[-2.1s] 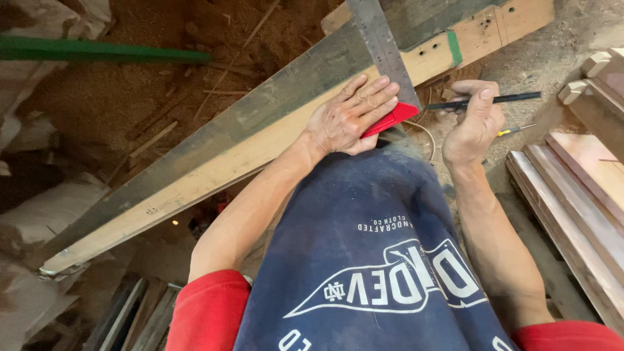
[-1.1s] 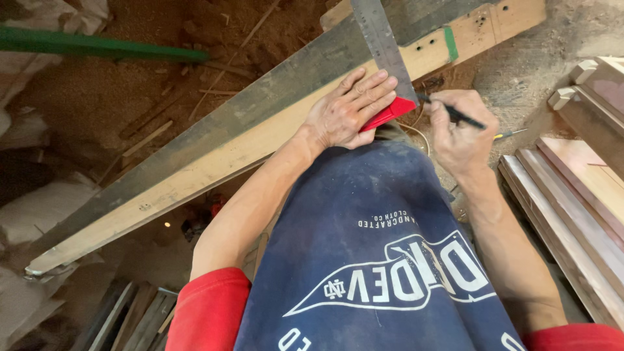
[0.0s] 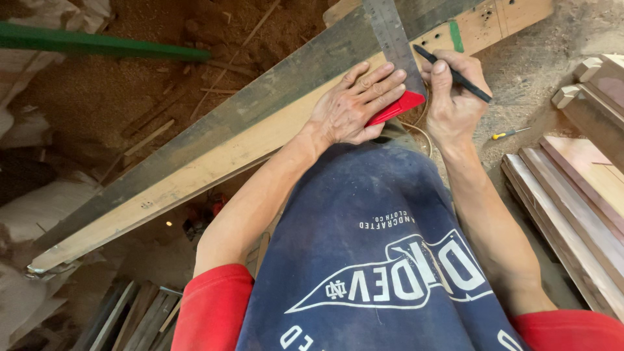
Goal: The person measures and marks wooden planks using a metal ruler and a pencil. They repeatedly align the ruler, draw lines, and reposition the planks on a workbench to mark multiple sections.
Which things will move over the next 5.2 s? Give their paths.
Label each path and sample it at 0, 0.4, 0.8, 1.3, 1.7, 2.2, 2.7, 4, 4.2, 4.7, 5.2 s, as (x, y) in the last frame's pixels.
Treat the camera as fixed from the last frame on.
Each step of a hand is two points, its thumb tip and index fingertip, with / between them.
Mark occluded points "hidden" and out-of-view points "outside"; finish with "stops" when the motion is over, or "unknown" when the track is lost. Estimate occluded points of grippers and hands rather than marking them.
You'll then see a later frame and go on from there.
metal try square with red handle: (396, 59) (397, 57) (444, 71) (528, 74) (496, 75) (427, 42) (431, 40) (431, 44) (431, 39) (429, 33) (417, 70)
black pencil: (452, 73) (475, 97) (491, 94) (540, 128) (519, 124) (475, 85) (530, 100) (512, 87) (487, 69) (490, 69) (526, 85)
long wooden plank with green edge and holes: (244, 149) (244, 149) (240, 158) (247, 153) (267, 152) stops
left hand: (383, 124)/(404, 85) (381, 120)/(404, 83) (379, 124)/(358, 66) (361, 112)/(329, 76) (388, 108)/(357, 69) (405, 134)/(432, 79) (405, 122)/(436, 80) (404, 122)/(437, 80) (404, 123)/(436, 80) (404, 123)/(435, 78) (392, 117)/(401, 93)
right hand: (439, 62)/(439, 55) (452, 88)/(450, 89) (445, 95)/(470, 102) (512, 113)/(532, 123) (486, 114)/(508, 122) (434, 90)/(455, 99) (546, 87)/(512, 94) (510, 79)/(500, 68) (478, 67)/(479, 53) (481, 68)/(479, 59) (515, 70)/(505, 70)

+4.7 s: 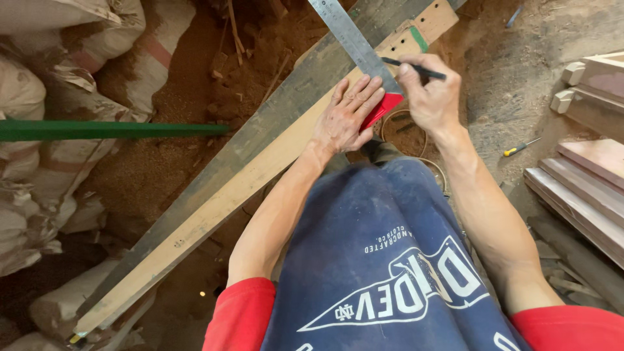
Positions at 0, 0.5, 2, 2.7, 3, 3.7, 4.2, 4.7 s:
metal try square with red handle: (365, 57) (360, 83) (406, 102) (409, 73) stops
black pencil: (413, 67) (460, 77) (501, 111) (454, 86) (451, 86) (449, 88) (468, 87) (456, 86)
left hand: (370, 133)/(380, 88) (354, 127)/(351, 103) (394, 118)/(385, 108) (407, 83)/(400, 70) (406, 83)/(400, 70) (408, 82)/(401, 71) stops
right hand: (404, 68)/(403, 63) (442, 67)/(441, 72) (521, 103)/(498, 105) (457, 81)/(452, 80) (459, 81)/(453, 80) (448, 85)/(441, 83) (475, 83)/(465, 83) (464, 81)/(454, 81)

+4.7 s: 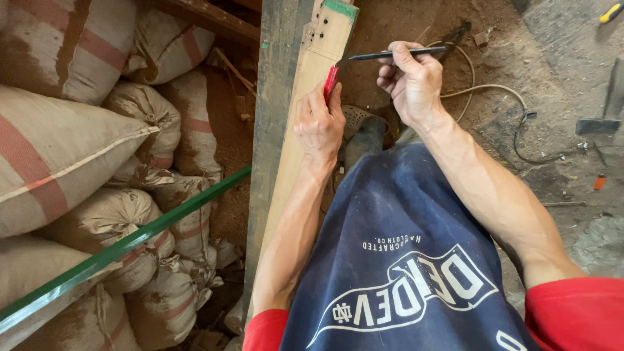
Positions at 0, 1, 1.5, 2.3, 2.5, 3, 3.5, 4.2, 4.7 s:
metal try square with red handle: (332, 78) (385, 76) (277, 128) (279, 118) (279, 116) (276, 117) (279, 116) (280, 116) (278, 126)
black pencil: (397, 54) (411, 64) (300, 142) (284, 132) (284, 132) (283, 136) (286, 133) (288, 133) (286, 144)
long wooden plank with green edge and holes: (289, 171) (289, 171) (282, 195) (281, 201) (281, 200) (282, 199) (280, 208) (282, 207) (283, 200)
left hand: (337, 84)/(323, 80) (374, 128)/(360, 120) (303, 205)/(267, 194) (292, 230)/(264, 218) (293, 228)/(264, 217) (293, 225)/(265, 217) (293, 231)/(266, 218) (295, 231)/(268, 219) (302, 207)/(270, 193)
right hand: (401, 46)/(394, 49) (374, 76)/(381, 79) (318, 138)/(304, 130) (316, 134)/(298, 124) (317, 132)/(301, 121) (311, 130)/(298, 119) (321, 130)/(299, 115) (324, 132)/(301, 115) (318, 138)/(297, 126)

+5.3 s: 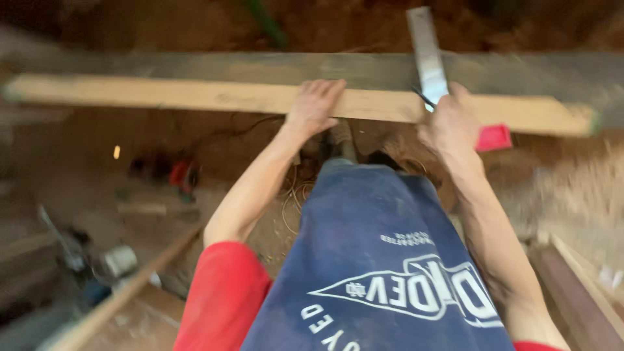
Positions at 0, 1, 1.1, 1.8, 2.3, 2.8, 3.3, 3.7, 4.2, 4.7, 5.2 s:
metal try square with red handle: (435, 88) (327, 80) (320, 68) (312, 72) (300, 89) hidden hidden hidden hidden hidden hidden
black pencil: (425, 98) (343, 101) (338, 86) (331, 68) (308, 78) (268, 182) (221, 234) (123, 267) (85, 295) (69, 315) (97, 288)
long wooden plank with green edge and holes: (293, 99) (260, 101) (259, 101) (276, 99) (222, 117) stops
long wooden plank with green stripe: (117, 297) (117, 297) (117, 297) (117, 297) (117, 297) (117, 297) (117, 297) (117, 297) outside outside outside
left hand: (333, 125)/(338, 81) (302, 114)/(308, 87) (302, 114)/(307, 88) (306, 166)/(294, 154) (313, 187)/(301, 179) (278, 218)/(273, 217) (260, 263)/(260, 262) (160, 283)/(164, 282) outside outside/(36, 339) outside
right hand: (424, 126)/(440, 93) (331, 116)/(353, 99) (326, 96)/(343, 82) (339, 74)/(338, 68) (303, 87)/(302, 75) (277, 188)/(270, 181) (235, 244)/(235, 234) (137, 273)/(129, 272) (96, 299)/(99, 295) (81, 327)/(69, 312) (91, 299)/(96, 285)

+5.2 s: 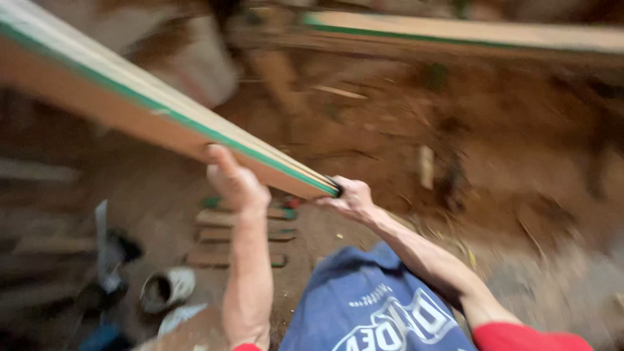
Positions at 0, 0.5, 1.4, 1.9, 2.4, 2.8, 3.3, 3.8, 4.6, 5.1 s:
black pencil: (334, 185) (452, 108) (585, 17) outside outside (592, 57) (569, 35) (559, 54) hidden hidden
long wooden plank with green stripe: (215, 141) (395, 20) (526, 35) (579, 52) (594, 46) (564, 32) (504, 24) (532, 36) (525, 43) (552, 34)
left hand: (213, 148)/(233, 154) (450, 87)/(426, 73) (435, 100)/(439, 71) (492, 82)/(503, 55) (534, 61)/(544, 41) (529, 52)/(526, 28) (480, 54)/(471, 31) (493, 67)/(486, 47) (494, 66)/(495, 44) (499, 62)/(500, 43)
right hand: (319, 202)/(328, 186) (432, 113)/(439, 107) (556, 4)/(550, 15) outside outside (589, 59)/(589, 51) (586, 51)/(584, 35) (570, 68)/(572, 58) (565, 77)/(576, 63) (589, 39)/(606, 18)

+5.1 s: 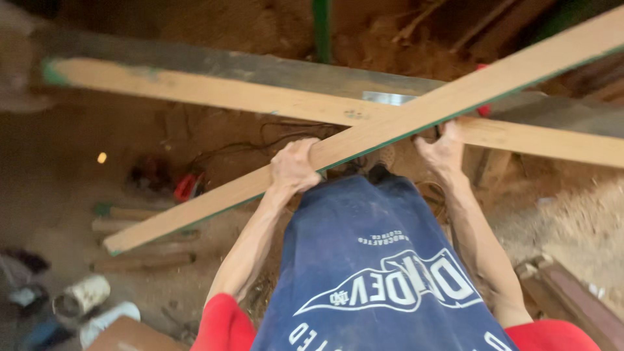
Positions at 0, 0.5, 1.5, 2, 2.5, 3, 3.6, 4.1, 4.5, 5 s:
long wooden plank with green edge and holes: (356, 112) (356, 112) (372, 116) (391, 106) (389, 107) (391, 93) (333, 68) (293, 44) (356, 113) (394, 128)
long wooden plank with green stripe: (371, 135) (422, 121) (576, 113) (563, 119) (543, 119) (554, 125) (541, 164) (540, 157) (551, 131) (522, 143)
left hand: (310, 169)/(316, 139) (343, 171)/(340, 135) (360, 137)/(363, 88) (353, 137)/(363, 86) (355, 121)/(361, 88) (366, 94)/(352, 79) (311, 105)/(295, 87) (311, 84)/(281, 77) (348, 141)/(328, 115) (378, 148)/(364, 113)
right hand: (415, 135)/(436, 111) (430, 125)/(431, 120) (510, 132)/(524, 113) (502, 134)/(511, 130) (483, 135)/(497, 129) (479, 148)/(491, 145) (454, 161)/(465, 157) (463, 162)/(477, 156) (456, 158)/(477, 151) (459, 166)/(476, 160)

